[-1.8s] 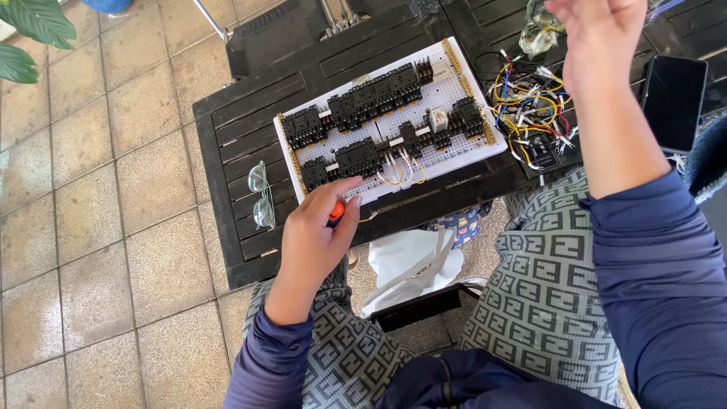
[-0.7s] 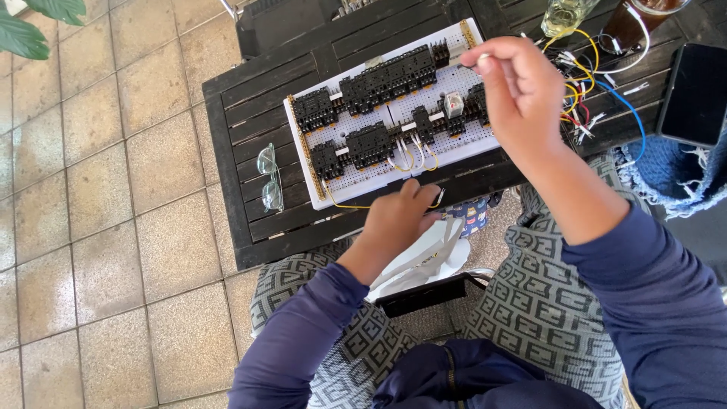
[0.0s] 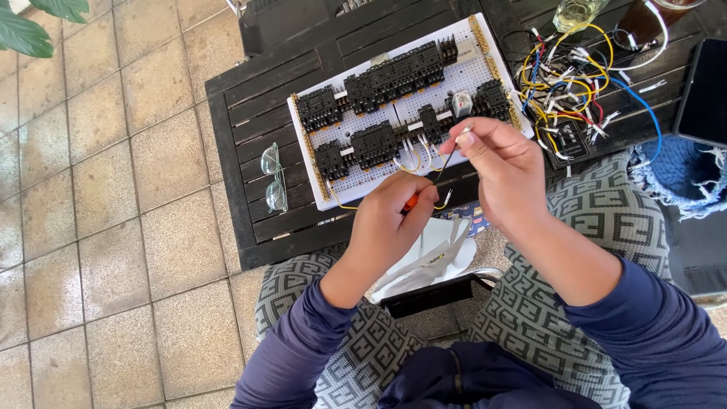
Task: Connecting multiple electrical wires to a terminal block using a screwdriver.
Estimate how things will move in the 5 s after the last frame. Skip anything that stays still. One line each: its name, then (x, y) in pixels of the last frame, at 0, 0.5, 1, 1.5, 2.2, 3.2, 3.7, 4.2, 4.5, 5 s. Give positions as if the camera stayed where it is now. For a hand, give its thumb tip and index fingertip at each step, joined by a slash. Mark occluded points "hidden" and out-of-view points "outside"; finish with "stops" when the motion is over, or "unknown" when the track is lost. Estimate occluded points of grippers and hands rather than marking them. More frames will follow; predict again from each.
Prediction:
orange and blue screwdriver: (411, 201) (408, 205) (416, 103) (413, 122) (446, 125) hidden hidden hidden hidden hidden
black wire with white ferrules: (445, 162) (485, 133) (444, 135) (442, 149) (442, 152) hidden hidden hidden hidden hidden
left hand: (431, 191)/(435, 197) (435, 203)/(433, 192) (428, 106)/(426, 72) (426, 125)/(424, 91) (445, 129)/(465, 87) (471, 113)/(452, 102) (441, 123)/(453, 63) (454, 109)/(450, 95) (444, 123)/(459, 69) (440, 120)/(453, 73)
right hand: (458, 132)/(451, 130) (535, 73)/(530, 70) (449, 145)/(445, 132) (452, 151)/(447, 145) (447, 157)/(447, 153) (450, 159)/(456, 156) (444, 151)/(451, 152) (449, 158)/(450, 147) stops

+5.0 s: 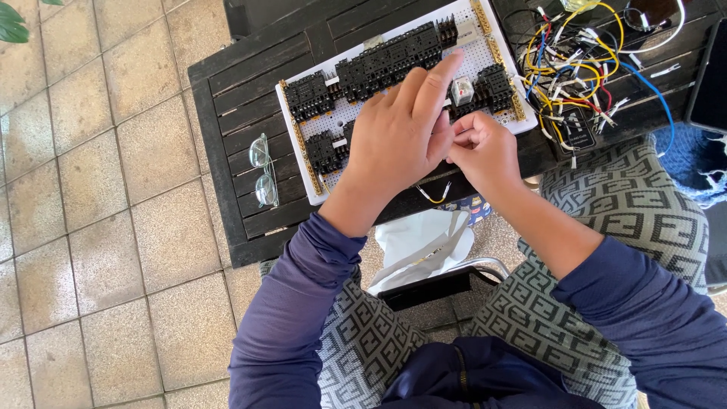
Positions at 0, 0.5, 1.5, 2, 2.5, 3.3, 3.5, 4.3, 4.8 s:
orange and blue screwdriver: hidden hidden (434, 112) (439, 108) (437, 106) (432, 102) (430, 101) (429, 97) (444, 108)
black wire with white ferrules: hidden hidden (444, 148) (445, 148) (442, 146) (438, 144) (438, 142) (438, 141) (455, 131)
left hand: (439, 110)/(454, 57) (461, 103)/(444, 76) (448, 100)/(444, 49) (459, 98)/(442, 78) (445, 104)/(455, 47) (441, 104)/(443, 62) (436, 102)/(438, 59) (437, 96)/(438, 50) (460, 101)/(442, 86)

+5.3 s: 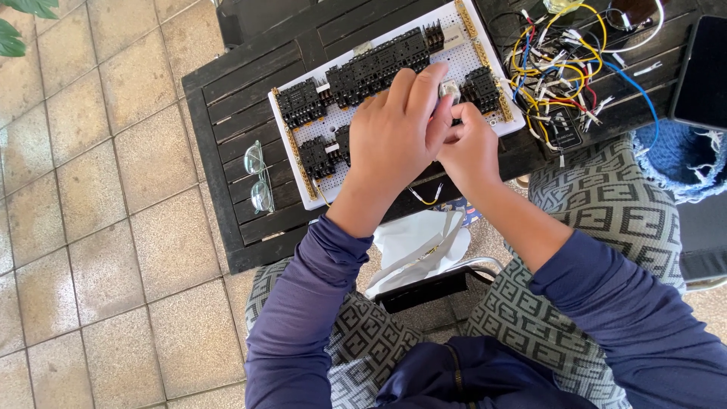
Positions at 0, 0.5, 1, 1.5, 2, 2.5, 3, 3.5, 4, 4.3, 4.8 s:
orange and blue screwdriver: (431, 111) (433, 111) (428, 107) (429, 107) (430, 108) (424, 94) (426, 95) (430, 118) (426, 102) (415, 100) (427, 116)
left hand: (448, 94)/(438, 69) (443, 113)/(439, 51) (437, 97)/(428, 73) (440, 97)/(430, 74) (444, 97)/(432, 75) (418, 100)/(430, 45) (419, 100)/(433, 60) (454, 113)/(445, 75) (438, 101)/(437, 77) (418, 107)/(427, 66) (448, 110)/(444, 80)
right hand: (431, 140)/(440, 126) (442, 130)/(453, 133) (441, 144)/(459, 132) (437, 147)/(461, 133) (434, 138)/(451, 128) (431, 139)/(442, 125) (429, 137)/(441, 126) (440, 144)/(442, 126) (431, 142)/(441, 126) (434, 143)/(440, 127) (440, 148)/(440, 131)

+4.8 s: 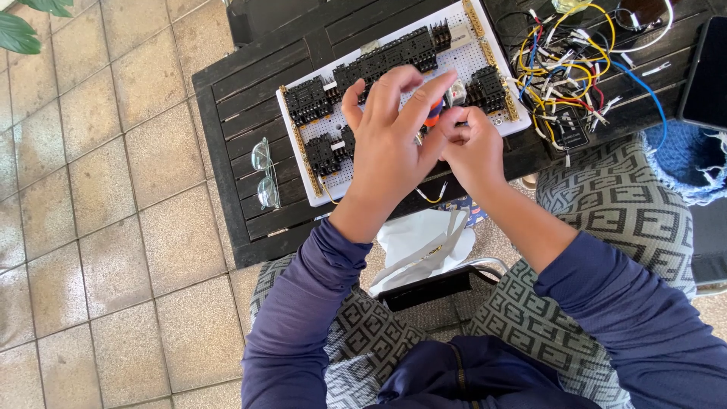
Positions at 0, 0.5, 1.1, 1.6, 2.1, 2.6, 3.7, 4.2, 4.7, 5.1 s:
orange and blue screwdriver: (433, 114) (423, 90) (418, 88) (422, 102) (424, 113) (425, 119) (435, 116) (446, 111) (482, 115) hidden
black wire with white ferrules: (459, 125) (450, 128) (445, 132) (455, 169) (476, 130) (464, 151) (481, 133) (478, 129) hidden hidden
left hand: (454, 108)/(451, 78) (433, 102)/(448, 81) (424, 99)/(441, 67) (427, 107)/(429, 58) (430, 117)/(435, 86) (432, 125)/(437, 92) (453, 119)/(449, 90) (458, 115)/(454, 90) (475, 108)/(504, 67) (495, 84)/(477, 80)
right hand: (445, 147)/(446, 130) (439, 144)/(444, 129) (440, 148)/(442, 132) (472, 189)/(471, 196) (495, 118)/(498, 117) (483, 112)/(489, 113) (517, 97)/(513, 85) (482, 139)/(480, 134) (475, 137)/(476, 145) (476, 141)/(475, 147)

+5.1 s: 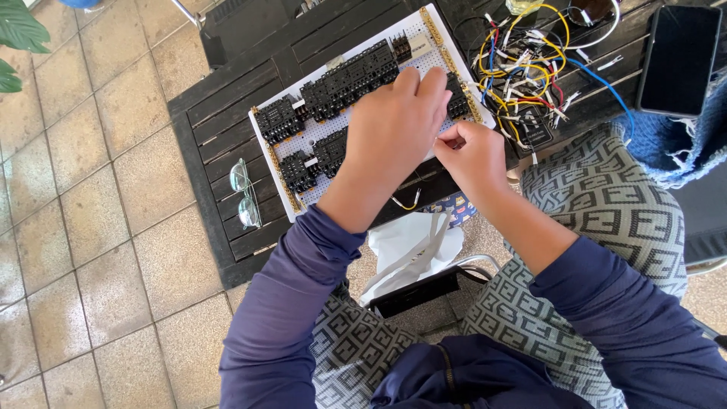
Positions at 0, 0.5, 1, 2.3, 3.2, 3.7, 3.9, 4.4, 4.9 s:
left hand: (446, 93)/(427, 91) (457, 102)/(431, 46) (435, 114)/(442, 58) (447, 88)/(436, 80) (471, 100)/(435, 63) (448, 114)/(447, 63) (467, 96)/(433, 85) (457, 96)/(435, 78) (456, 93)/(437, 80)
right hand: (442, 146)/(441, 152) (446, 143)/(468, 152) (439, 144)/(461, 154) (443, 143)/(460, 149) (447, 140)/(471, 148) (442, 137)/(446, 139) (442, 139)/(457, 149) (441, 136)/(450, 144) (450, 135)/(453, 144)

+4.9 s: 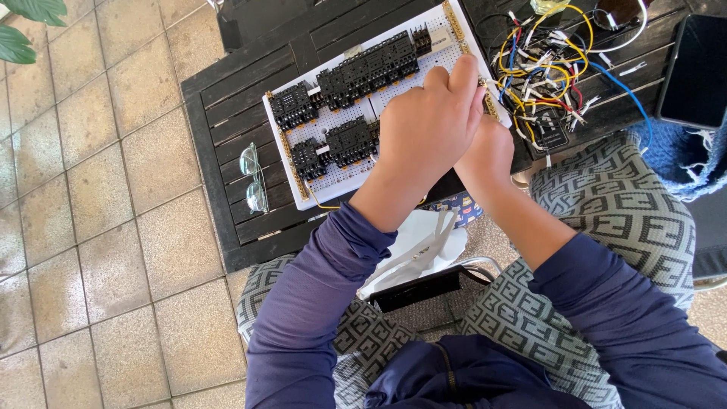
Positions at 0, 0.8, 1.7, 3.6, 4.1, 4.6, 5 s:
orange and blue screwdriver: hidden (446, 120) (454, 107) (212, 253) (253, 324) (254, 224) (283, 148)
left hand: (478, 88)/(460, 72) (481, 99)/(480, 54) (471, 86)/(476, 57) (259, 360)/(228, 338) (285, 323)/(264, 354) (242, 237)/(215, 223) (288, 140)/(244, 107)
right hand: (464, 132)/(467, 141) (460, 121)/(456, 116) (456, 121)/(464, 126) (625, 238)/(648, 210) unknown

